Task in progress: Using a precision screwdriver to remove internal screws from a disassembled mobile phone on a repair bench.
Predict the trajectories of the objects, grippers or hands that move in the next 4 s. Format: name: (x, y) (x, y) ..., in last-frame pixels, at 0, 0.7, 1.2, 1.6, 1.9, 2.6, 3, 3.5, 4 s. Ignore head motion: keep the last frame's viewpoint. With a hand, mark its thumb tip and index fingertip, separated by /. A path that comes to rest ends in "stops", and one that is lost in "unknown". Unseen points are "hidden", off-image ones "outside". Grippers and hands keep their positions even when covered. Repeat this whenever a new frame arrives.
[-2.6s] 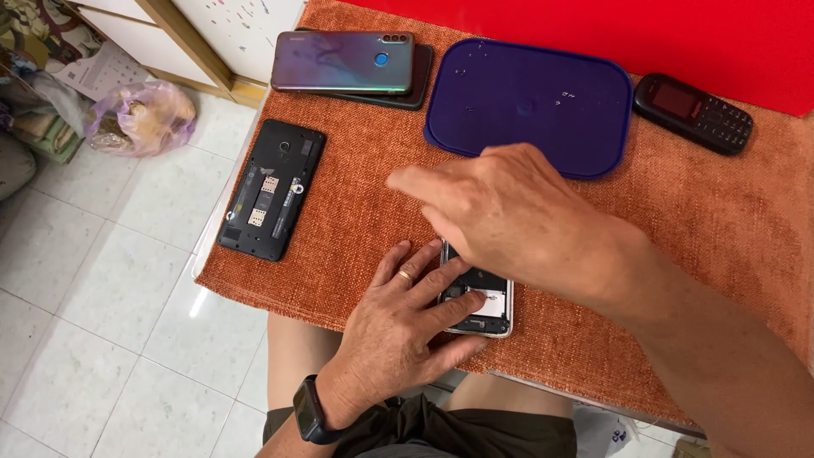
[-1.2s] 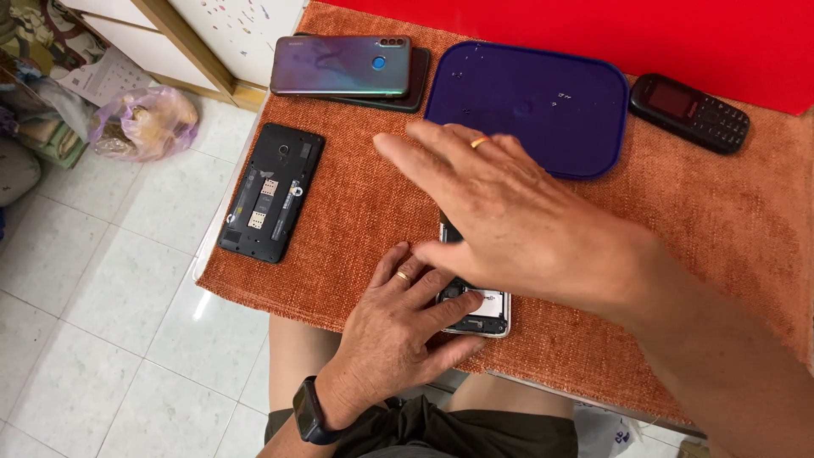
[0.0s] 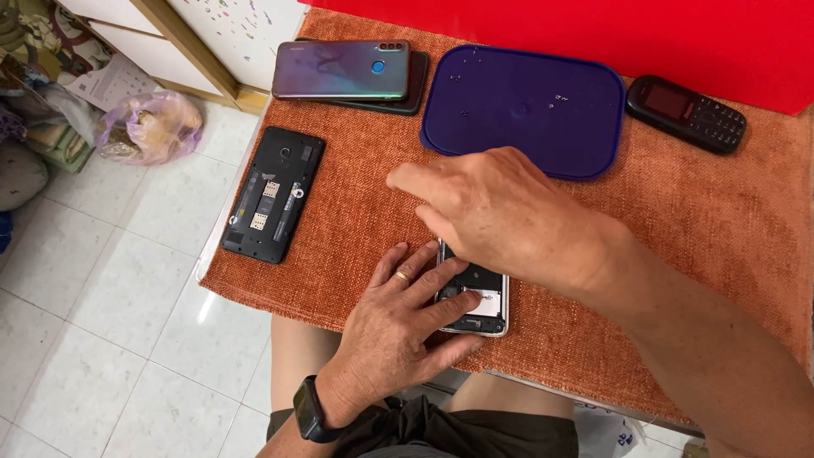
left hand: (481, 338)/(474, 299) (483, 336)/(476, 297) (482, 337)/(475, 298) (482, 336)/(476, 297) (482, 337)/(475, 297) (481, 337)/(475, 298) (463, 367)/(462, 287) (477, 337)/(474, 301) (479, 336)/(473, 300)
right hand: (424, 198)/(410, 194) (425, 199)/(413, 191) (446, 205)/(414, 220) (436, 205)/(412, 209) (431, 208)/(407, 200) (423, 200)/(403, 194) (426, 215)/(386, 181) (453, 209)/(378, 196) (418, 205)/(409, 188)

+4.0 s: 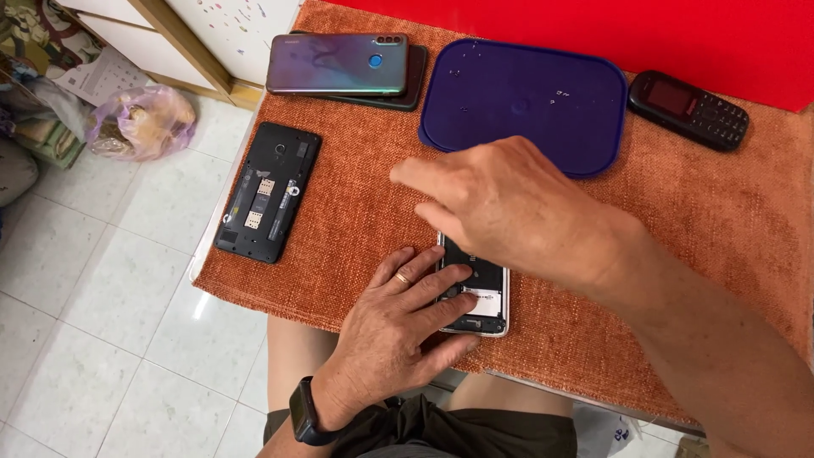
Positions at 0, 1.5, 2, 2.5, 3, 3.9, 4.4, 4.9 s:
right hand: (418, 203)/(409, 186) (427, 186)/(420, 205) (445, 198)/(430, 207) (446, 208)/(387, 183) (419, 190)/(425, 185) (432, 207)/(390, 190) (428, 193)/(403, 173) (436, 205)/(393, 185)

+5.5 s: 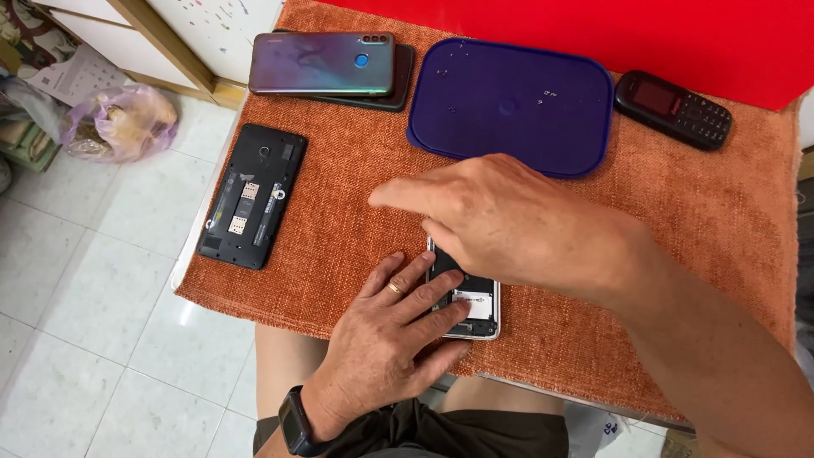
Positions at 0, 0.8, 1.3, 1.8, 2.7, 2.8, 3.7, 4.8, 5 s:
right hand: (436, 219)/(373, 199) (413, 209)/(393, 191) (437, 221)/(378, 208) (410, 199)/(397, 178) (439, 213)/(372, 192) (409, 199)/(389, 194) (433, 199)/(370, 172) (423, 218)/(364, 194) (420, 205)/(386, 167)

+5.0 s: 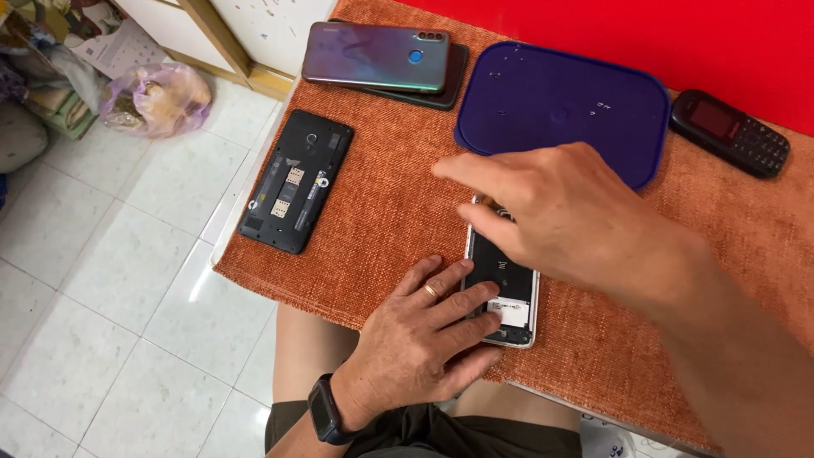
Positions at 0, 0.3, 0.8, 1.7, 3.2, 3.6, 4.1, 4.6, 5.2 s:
right hand: (470, 206)/(441, 165) (466, 204)/(443, 179) (492, 237)/(407, 196) (458, 194)/(458, 175) (484, 213)/(425, 189) (461, 207)/(433, 186) (477, 199)/(445, 183) (469, 203)/(435, 184) (478, 214)/(424, 190)

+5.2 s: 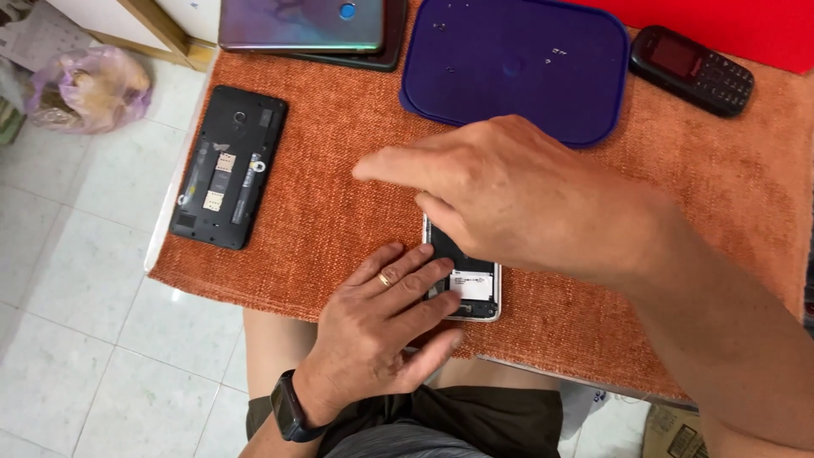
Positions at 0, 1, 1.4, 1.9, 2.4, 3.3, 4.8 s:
left hand: (464, 330)/(460, 297) (414, 285)/(436, 262) (459, 317)/(461, 287) stops
right hand: (424, 191)/(360, 169) (406, 176)/(361, 153) (411, 168)/(374, 139) (405, 177)/(388, 167) (415, 166)/(384, 147) (411, 174)/(392, 164) (418, 162)/(367, 153)

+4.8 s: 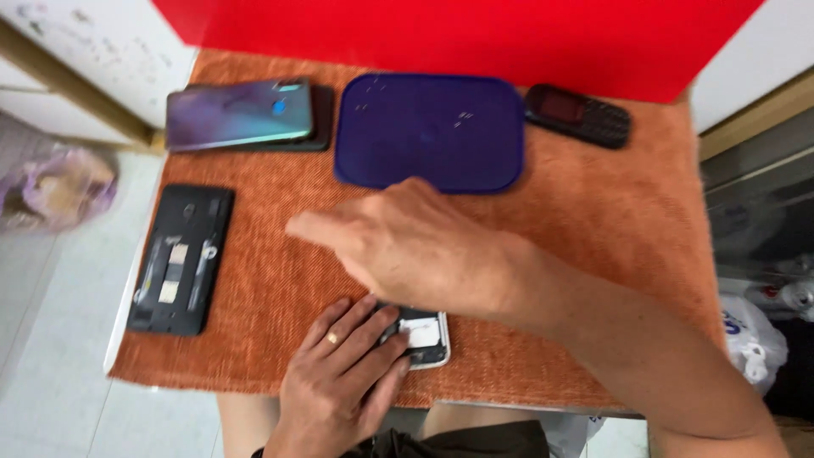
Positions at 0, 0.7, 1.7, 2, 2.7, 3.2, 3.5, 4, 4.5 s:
right hand: (341, 229)/(293, 229) (378, 255)/(288, 253) (353, 257)/(278, 241) (345, 253)/(274, 225) (355, 249)/(287, 236) (336, 241)/(315, 218) (338, 240)/(318, 221) (348, 247)/(305, 234) (332, 239)/(308, 217)

